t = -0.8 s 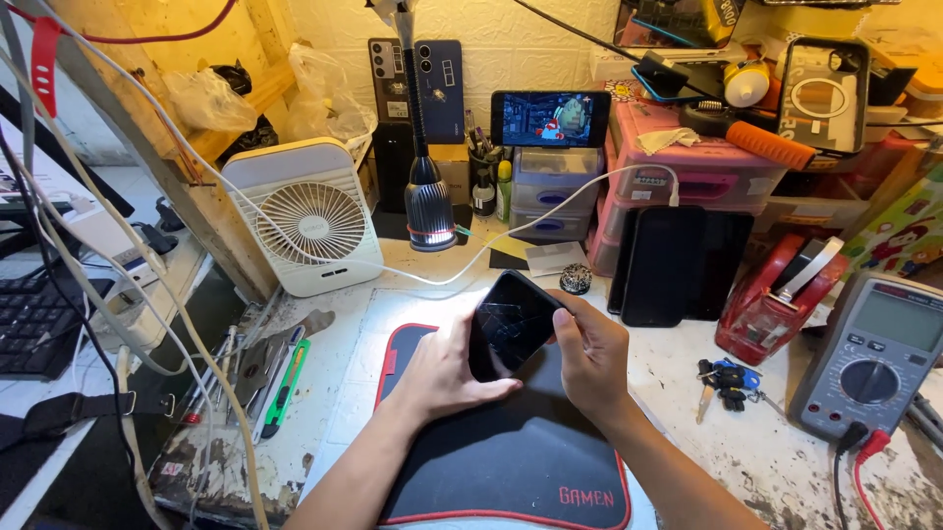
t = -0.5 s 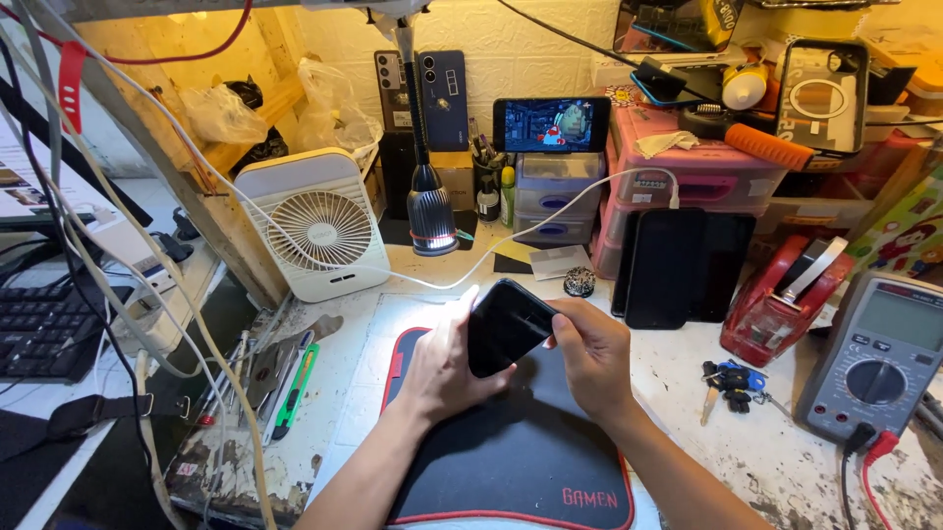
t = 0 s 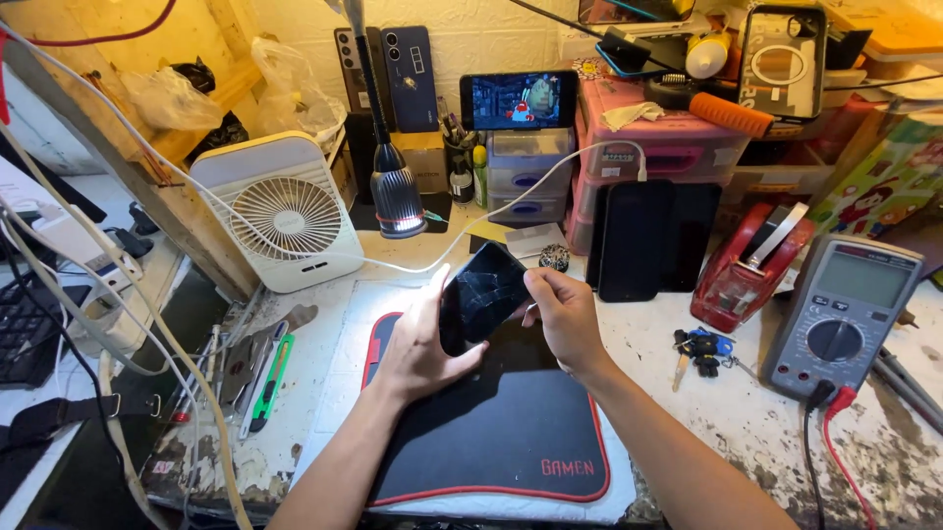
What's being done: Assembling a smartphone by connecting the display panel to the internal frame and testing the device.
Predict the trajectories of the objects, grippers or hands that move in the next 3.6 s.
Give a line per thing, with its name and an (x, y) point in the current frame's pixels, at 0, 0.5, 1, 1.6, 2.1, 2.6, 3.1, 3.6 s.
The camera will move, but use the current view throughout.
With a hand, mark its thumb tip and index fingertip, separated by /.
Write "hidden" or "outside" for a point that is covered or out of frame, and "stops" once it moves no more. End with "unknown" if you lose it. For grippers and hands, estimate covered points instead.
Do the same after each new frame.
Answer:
blue smartphone with cracked screen: (483, 297) (481, 300) (483, 302) (474, 300) (465, 330) (476, 328) (476, 339) (479, 336)
left hand: (486, 347)/(448, 267) (485, 352)/(458, 272) (478, 342)/(460, 274) (481, 339)/(447, 272) (451, 320)/(485, 332) (418, 322)/(409, 342) outside outside
right hand: (528, 276)/(510, 287) (526, 279)/(509, 294) (521, 276)/(517, 308) (504, 296)/(496, 307) (493, 309)/(506, 268) (512, 287)/(520, 288) (495, 295)/(504, 298) (497, 297)/(506, 301)

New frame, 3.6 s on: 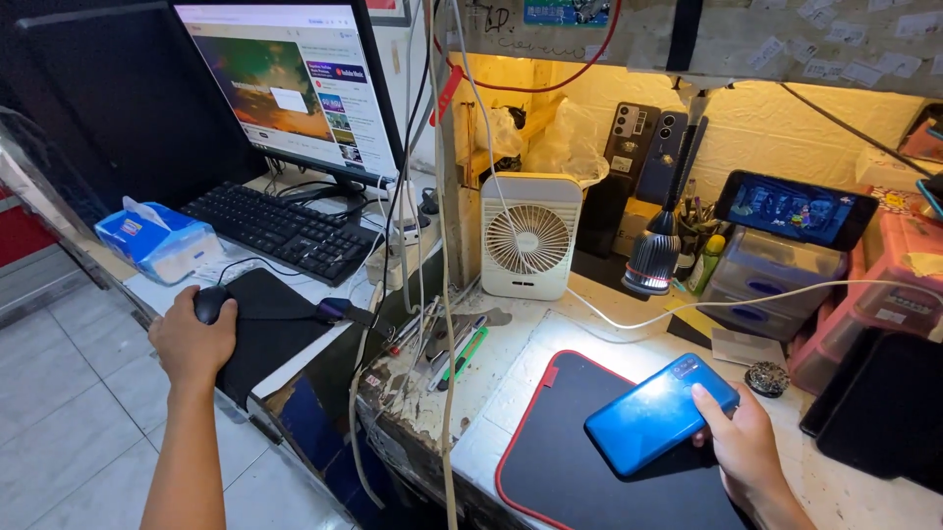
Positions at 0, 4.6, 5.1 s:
right hand: (697, 386)/(703, 395) (665, 195)/(654, 171) (662, 201)/(661, 173)

